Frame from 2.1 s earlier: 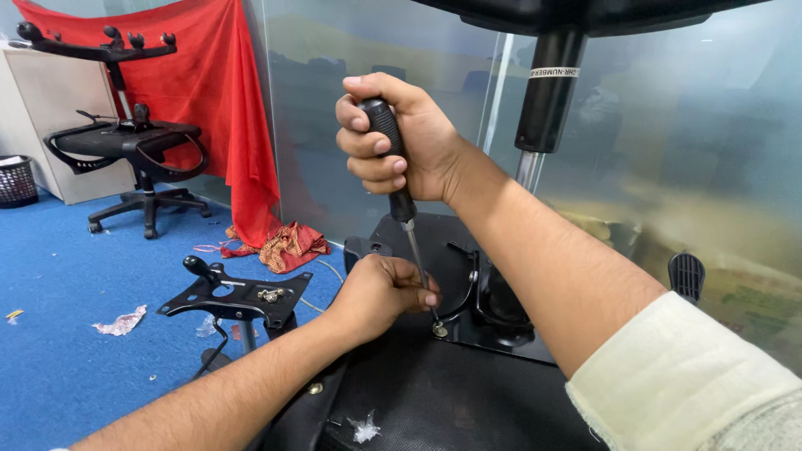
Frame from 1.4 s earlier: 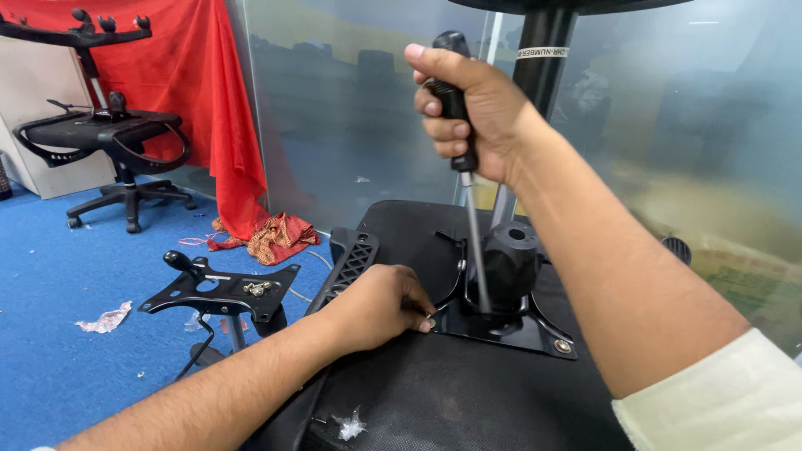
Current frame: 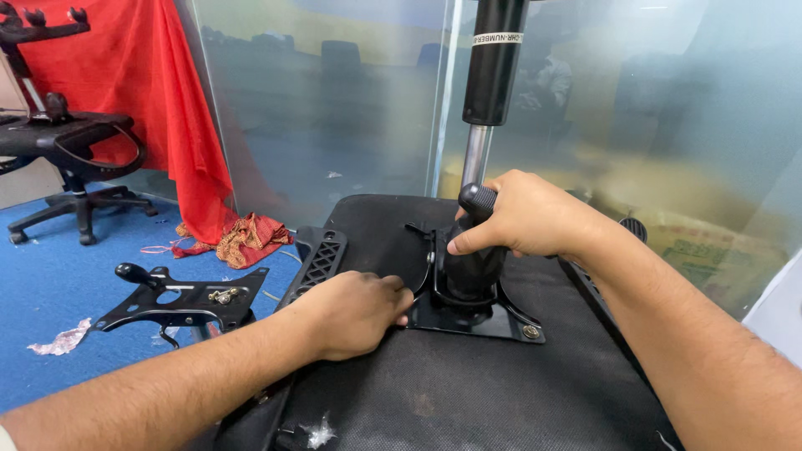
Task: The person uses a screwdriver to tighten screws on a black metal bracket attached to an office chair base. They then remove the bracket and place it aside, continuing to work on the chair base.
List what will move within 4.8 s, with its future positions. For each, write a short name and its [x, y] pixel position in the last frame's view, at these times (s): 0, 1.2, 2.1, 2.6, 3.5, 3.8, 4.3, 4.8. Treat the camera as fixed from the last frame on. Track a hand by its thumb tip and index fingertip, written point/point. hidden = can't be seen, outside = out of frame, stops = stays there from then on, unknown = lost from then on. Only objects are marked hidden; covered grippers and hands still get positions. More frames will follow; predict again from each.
black-handled screwdriver: [480, 204] [479, 204] [481, 206] [528, 209] [366, 172] [355, 173] [347, 179] [338, 179]
left hand: [405, 322]/[392, 311] [413, 318]/[386, 319] [410, 322]/[387, 320] [392, 326]/[373, 317] [393, 303]/[398, 301] [392, 303]/[395, 301] [389, 298]/[393, 293] [378, 279]/[393, 284]
right hand: [449, 247]/[468, 228] [448, 248]/[469, 228] [450, 249]/[472, 229] [451, 105]/[472, 136] [342, 57]/[333, 87] [327, 37]/[315, 93] [311, 46]/[308, 102] [274, 54]/[284, 100]

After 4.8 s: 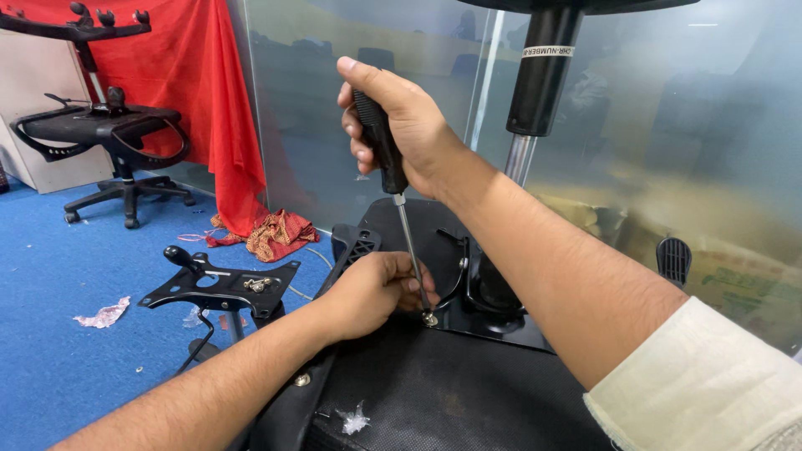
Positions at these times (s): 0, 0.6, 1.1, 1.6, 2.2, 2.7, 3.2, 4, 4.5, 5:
black-handled screwdriver: [393, 183] [386, 190] [386, 206] [373, 219] [375, 196] [381, 197] [379, 187] [392, 186] [396, 184] [394, 191]
left hand: [415, 283]/[430, 290] [418, 269]/[426, 274] [425, 288]/[418, 297] [426, 292]/[420, 290] [411, 274]/[423, 267] [418, 270]/[429, 267] [405, 260]/[423, 261] [420, 265]/[427, 270] [423, 267]/[428, 272] [424, 271]/[428, 279]
right hand: [349, 63]/[350, 105] [351, 54]/[335, 115] [325, 52]/[346, 129] [286, 94]/[310, 156] [318, 61]/[309, 102] [335, 64]/[337, 132] [327, 66]/[331, 113] [351, 54]/[352, 97] [372, 64]/[363, 103] [377, 69]/[358, 112]

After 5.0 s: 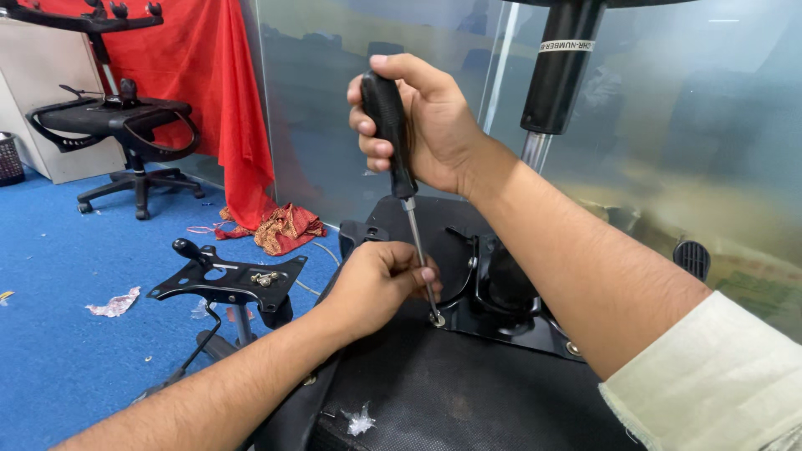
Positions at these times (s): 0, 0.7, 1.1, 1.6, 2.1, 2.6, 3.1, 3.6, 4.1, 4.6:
black-handled screwdriver: [403, 187] [405, 186] [395, 191] [392, 201] [393, 200] [539, 189] [550, 227] [540, 223] [543, 220] [548, 222]
left hand: [432, 269]/[436, 277] [432, 270]/[440, 269] [423, 262]/[439, 265] [427, 270]/[435, 274] [432, 273]/[433, 272] [452, 320]/[420, 303] [450, 312]/[416, 321] [454, 309]/[421, 321] [443, 306]/[421, 316] [443, 309]/[417, 323]
right hand: [387, 61]/[366, 105] [377, 55]/[366, 106] [352, 57]/[347, 120] [341, 55]/[353, 136] [330, 46]/[352, 128] [420, 153]/[461, 170] [508, 272]/[514, 239] [499, 263]/[513, 236] stops

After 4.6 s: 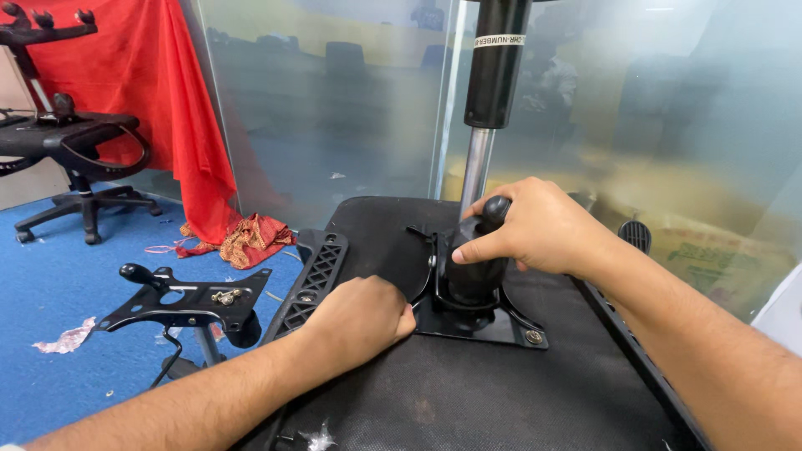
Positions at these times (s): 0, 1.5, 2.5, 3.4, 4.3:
black-handled screwdriver: [499, 214] [497, 216] [423, 183] [369, 174] [325, 187]
left hand: [407, 309]/[383, 325] [410, 304]/[381, 322] [384, 330]/[390, 312] [393, 301]/[398, 299] [392, 302]/[394, 303]
right hand: [455, 254]/[472, 227] [456, 256]/[472, 222] [384, 63]/[409, 90] [309, 69]/[329, 83] [249, 127]/[248, 83]

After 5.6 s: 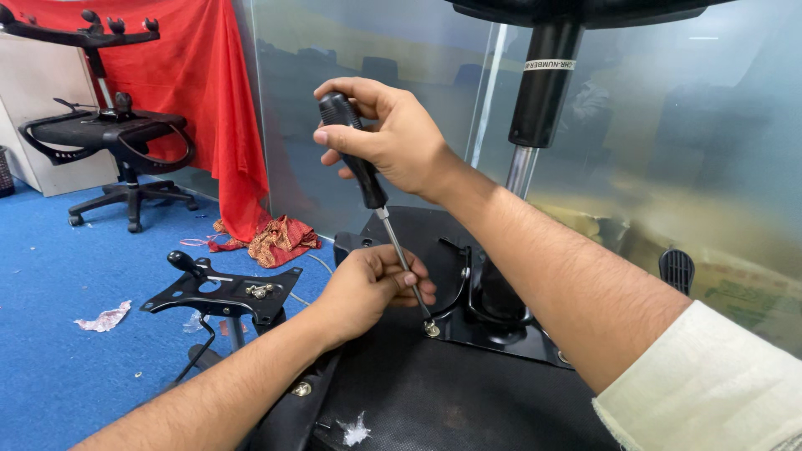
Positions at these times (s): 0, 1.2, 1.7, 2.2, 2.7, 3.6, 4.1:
black-handled screwdriver: [375, 198] [373, 213] [378, 198] [377, 198] [390, 195] [390, 201] [406, 192]
left hand: [414, 274]/[424, 275] [424, 287]/[422, 286] [419, 274]/[423, 281] [423, 278]/[419, 283] [416, 270]/[426, 270] [424, 283]/[422, 284] [420, 328]/[413, 305]
right hand: [320, 138]/[315, 98] [326, 140]/[309, 102] [323, 147]/[327, 89] [331, 126]/[312, 86] [358, 129]/[339, 81] [345, 125]/[337, 85] [369, 137]/[365, 61]

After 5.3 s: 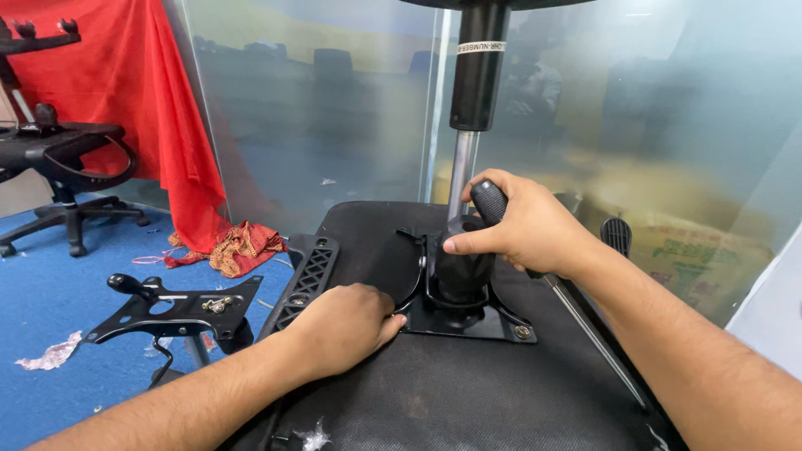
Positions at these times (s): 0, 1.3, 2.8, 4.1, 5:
black-handled screwdriver: [536, 268] [541, 269] [547, 281] [550, 287] [553, 288]
left hand: [404, 320]/[377, 327] [403, 316]/[378, 326] [388, 322]/[382, 315] [397, 331]/[381, 318] [398, 330]/[380, 306]
right hand: [450, 245]/[468, 200] [450, 244]/[471, 205] [478, 260]/[464, 226] [475, 250]/[475, 237] [475, 249]/[475, 236]

